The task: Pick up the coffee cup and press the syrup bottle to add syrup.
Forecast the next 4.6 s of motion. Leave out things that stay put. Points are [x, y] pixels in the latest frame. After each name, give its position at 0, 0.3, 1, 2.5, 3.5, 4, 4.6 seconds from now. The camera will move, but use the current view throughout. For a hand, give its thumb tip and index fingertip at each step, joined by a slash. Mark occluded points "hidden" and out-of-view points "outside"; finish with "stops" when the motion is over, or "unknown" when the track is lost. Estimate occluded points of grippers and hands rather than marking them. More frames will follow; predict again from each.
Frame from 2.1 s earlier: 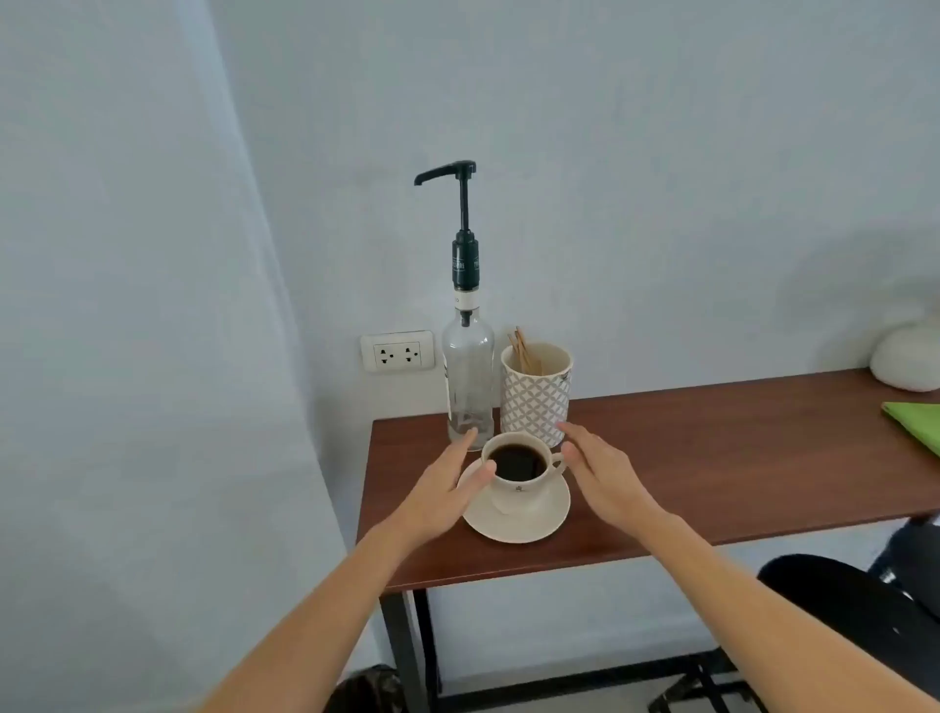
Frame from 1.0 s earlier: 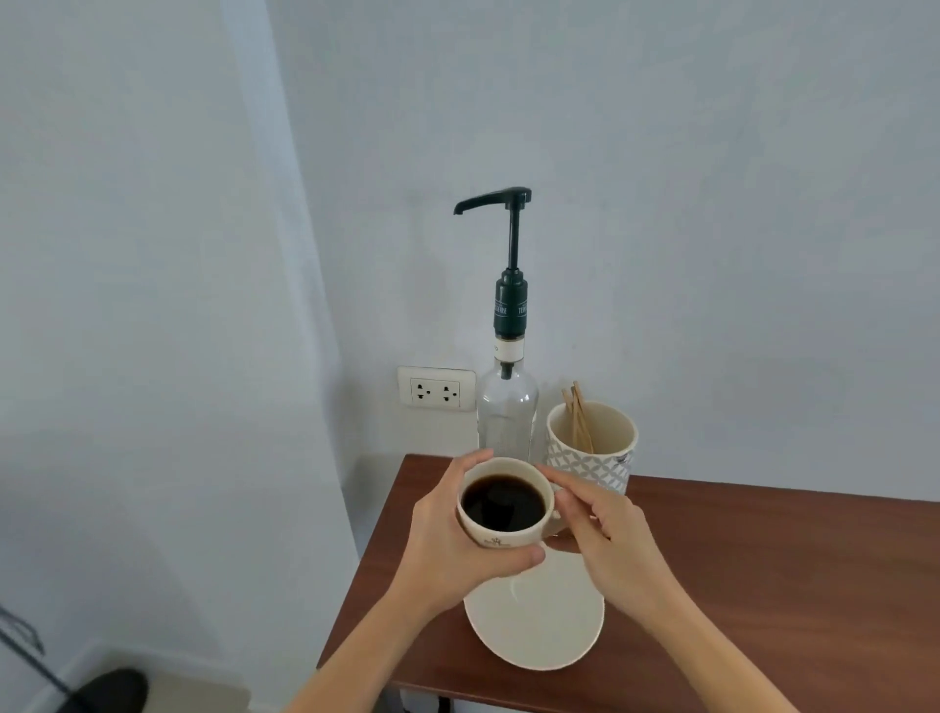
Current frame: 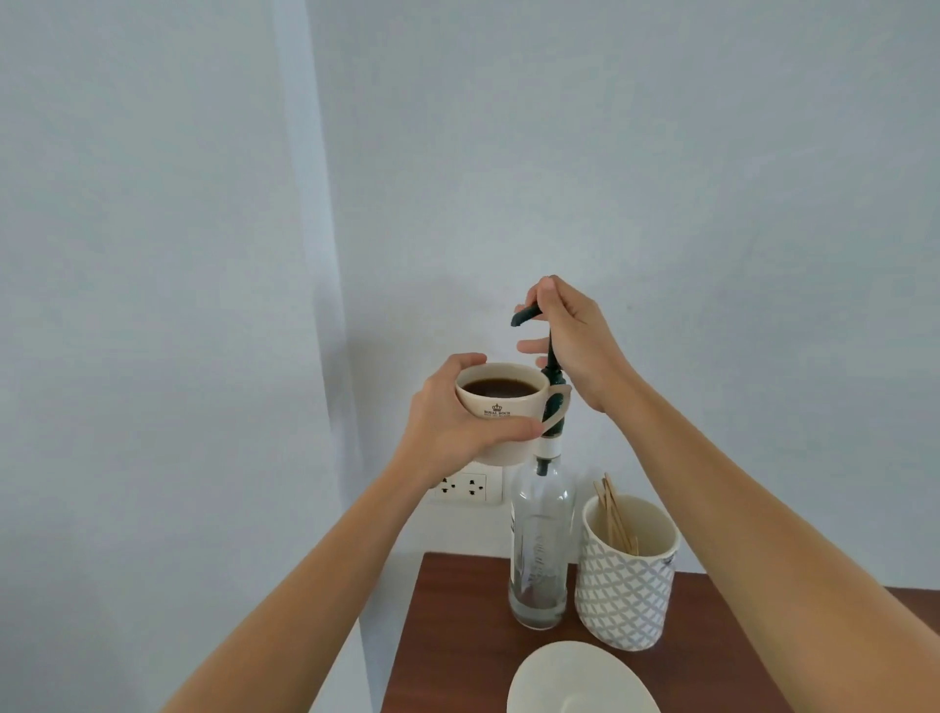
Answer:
right hand: [546, 281]/[528, 316] [542, 291]/[533, 307] [550, 285]/[538, 309] [553, 288]/[542, 312] [553, 293]/[540, 314] [552, 297]/[539, 317] [553, 303]/[539, 319]

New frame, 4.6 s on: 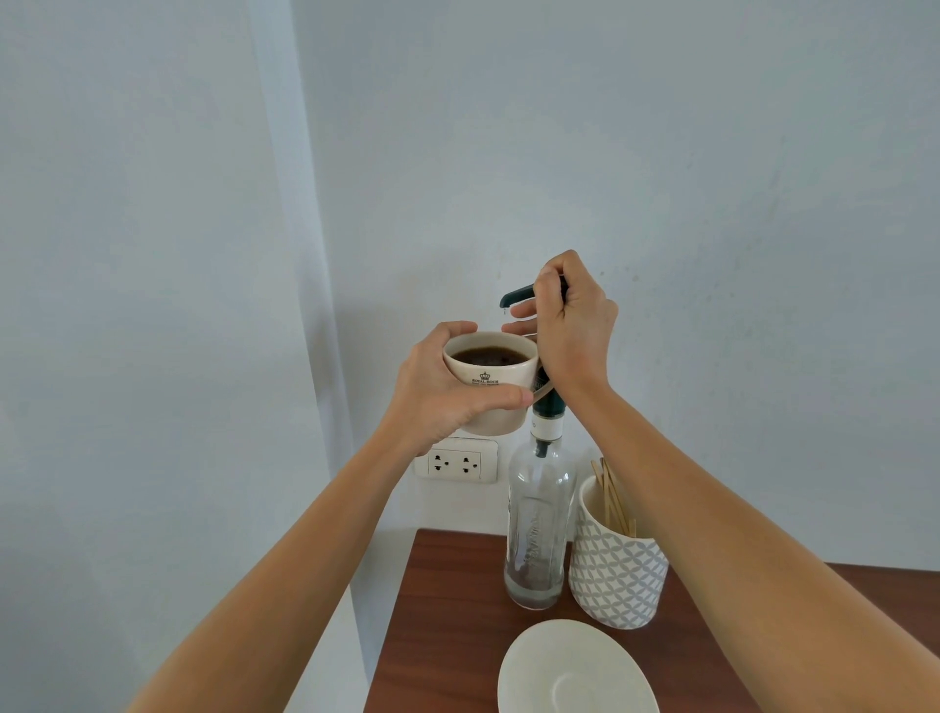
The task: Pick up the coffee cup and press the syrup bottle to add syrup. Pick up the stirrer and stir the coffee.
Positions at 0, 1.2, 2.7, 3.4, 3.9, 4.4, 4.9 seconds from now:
white coffee cup: [492, 379] [498, 382] [491, 379] [497, 385] [531, 489] [582, 632] [582, 673]
dark green syrup pump head: [532, 291] [538, 285] [532, 290] [545, 275] stops
left hand: [534, 397]/[482, 330] [543, 399]/[486, 330] [535, 396]/[482, 328] [542, 407]/[486, 332] [583, 542]/[522, 432] [622, 709]/[573, 575] outside/[577, 617]
right hand: [554, 273]/[538, 290] [557, 256]/[546, 284] [557, 273]/[540, 292] [558, 263]/[565, 246] [607, 457]/[574, 456] [643, 609]/[614, 598] [640, 653]/[612, 638]

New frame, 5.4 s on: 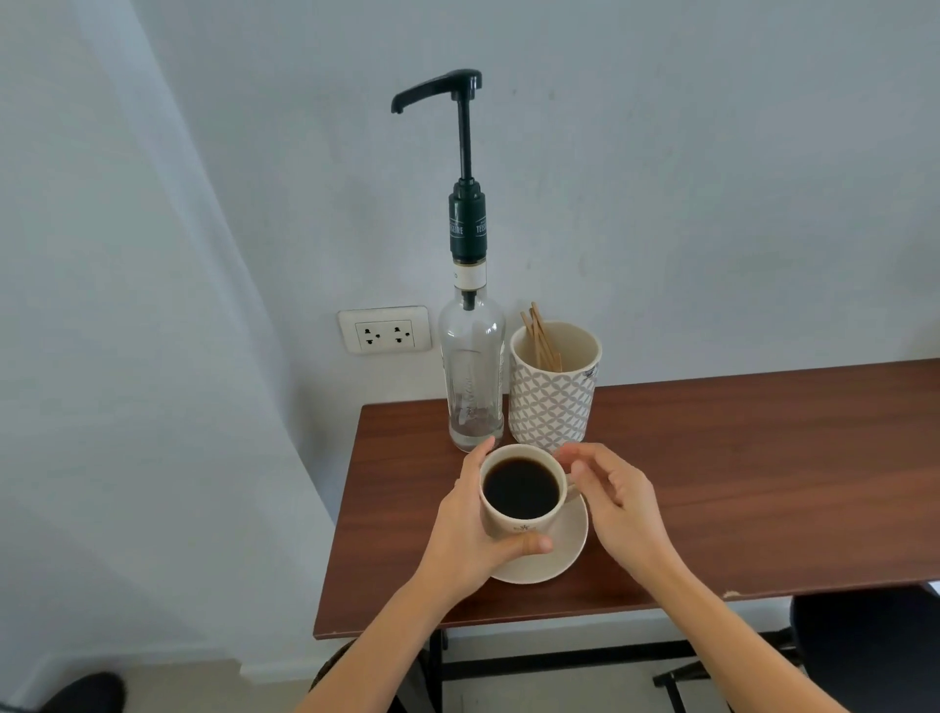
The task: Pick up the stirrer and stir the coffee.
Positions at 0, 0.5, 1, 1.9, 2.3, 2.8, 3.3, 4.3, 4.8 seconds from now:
wooden stirrer: hidden [557, 350] [582, 297] [545, 441] [543, 438] [567, 438] [556, 457] [560, 431] [573, 438]
left hand: [560, 543]/[505, 438] [553, 531]/[499, 445] stops
right hand: [576, 464]/[556, 451] [542, 342]/[558, 341] [569, 273]/[583, 289] [531, 420]/[542, 444] [533, 418]/[539, 442] [554, 409]/[567, 438] [550, 425]/[552, 456] [556, 406]/[557, 434] [567, 408]/[572, 442]

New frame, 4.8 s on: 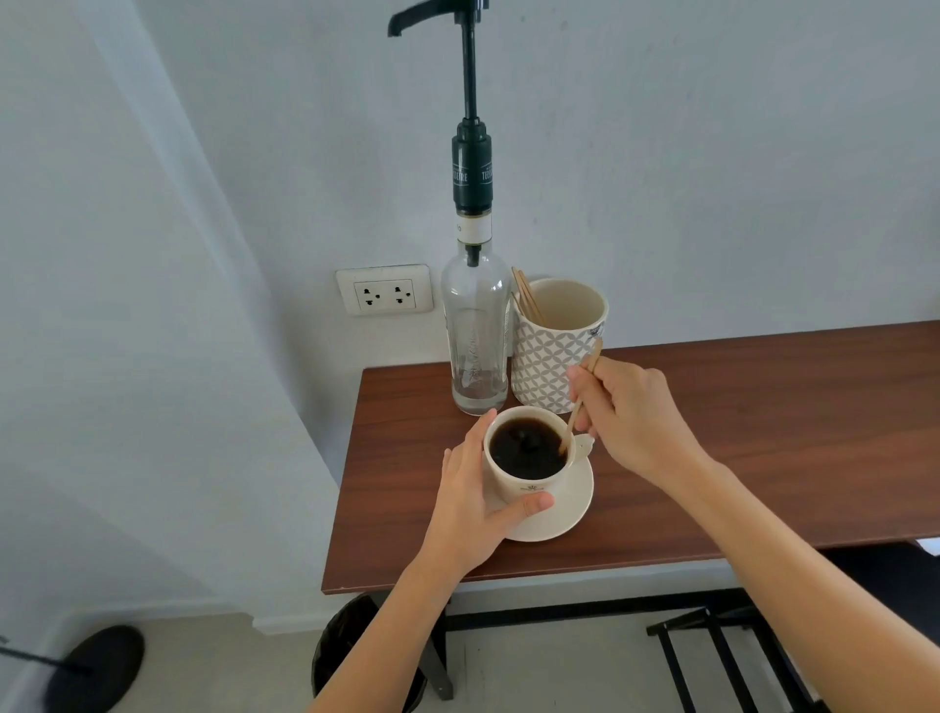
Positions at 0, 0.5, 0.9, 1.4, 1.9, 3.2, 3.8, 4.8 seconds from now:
wooden stirrer: [580, 397] [556, 412] [556, 407] [562, 390] [577, 387] [559, 412] [565, 386] [551, 409]
right hand: [574, 366]/[579, 401] [556, 378]/[553, 409] [556, 376]/[551, 407] [561, 362]/[557, 391] [572, 353]/[573, 388] [558, 377]/[556, 410] [560, 361]/[558, 386] [550, 375]/[547, 406]

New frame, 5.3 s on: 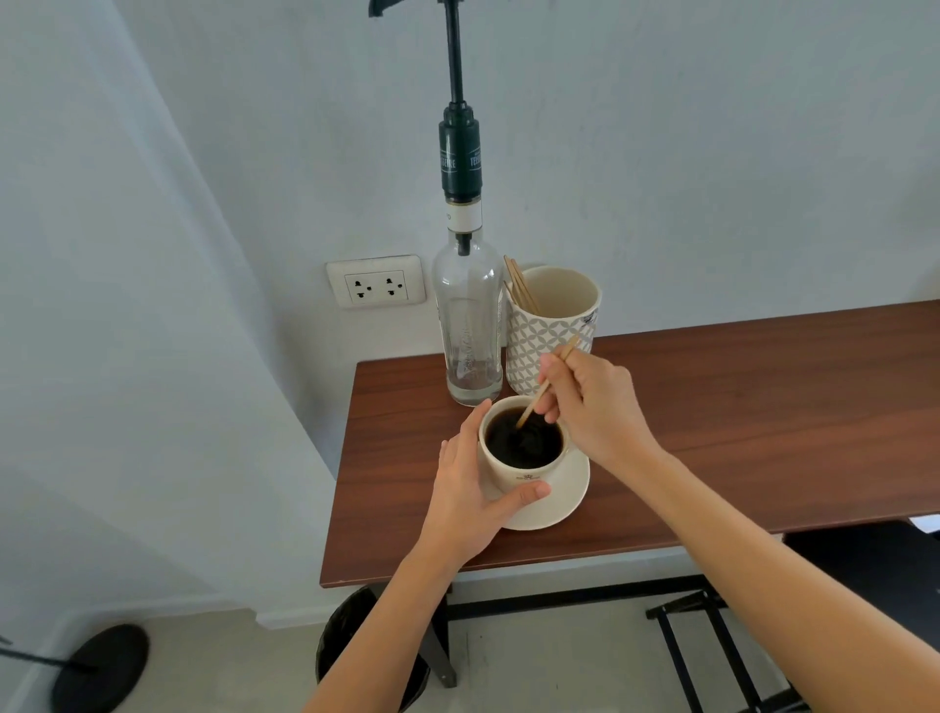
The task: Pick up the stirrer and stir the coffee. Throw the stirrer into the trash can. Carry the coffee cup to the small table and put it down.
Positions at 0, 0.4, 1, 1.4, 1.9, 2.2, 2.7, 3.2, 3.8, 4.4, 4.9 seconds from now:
wooden stirrer: [546, 384] [551, 380] [558, 396] [551, 394] [567, 379] [585, 372] [619, 362] [397, 397] [287, 584] hidden hidden
left hand: [552, 483]/[501, 399] [553, 484]/[500, 400] [552, 482]/[501, 399] [552, 483]/[503, 400] [552, 480]/[505, 400] [556, 483]/[509, 398] [564, 486]/[507, 396] [228, 469]/[229, 442] [216, 481]/[199, 451] [196, 461]/[197, 440] [429, 483]/[427, 436]
right hand: [546, 354]/[544, 384] [550, 351]/[547, 380] [556, 360]/[555, 395] [549, 362]/[546, 394] [573, 343]/[566, 372] [603, 331]/[584, 356] [659, 314]/[628, 351] [437, 359]/[398, 387] [289, 570]/[288, 580] [232, 509]/[236, 500] [516, 498]/[507, 512]

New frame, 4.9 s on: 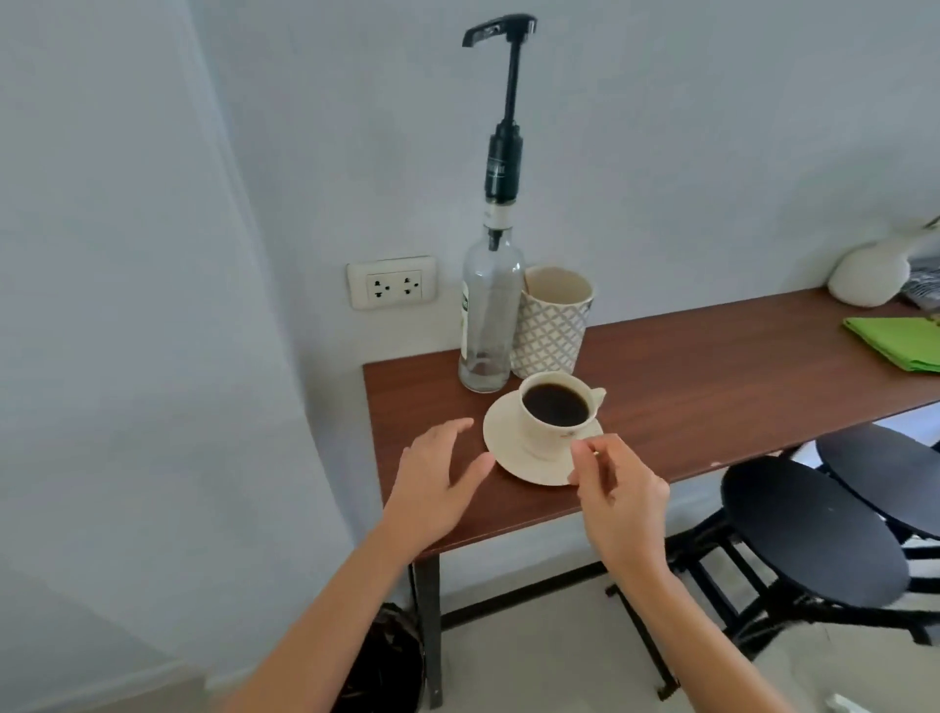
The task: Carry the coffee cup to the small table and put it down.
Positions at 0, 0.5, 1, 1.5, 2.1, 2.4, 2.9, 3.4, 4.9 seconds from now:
white coffee cup: [555, 416] [555, 416] [577, 445] [591, 475] [584, 487] [492, 651] hidden hidden hidden
white saucer: [542, 438] [542, 438] [560, 471] [574, 502] [564, 518] [476, 656] hidden hidden hidden
left hand: [489, 450]/[472, 413] [550, 464]/[497, 418] [560, 494]/[515, 434] [568, 526]/[523, 459] [561, 573]/[502, 512] outside unknown
right hand: [578, 445]/[571, 458] [594, 437]/[598, 412] [604, 477]/[609, 444] [611, 526]/[622, 466] [623, 531]/[602, 453] [565, 669]/[509, 566] unknown

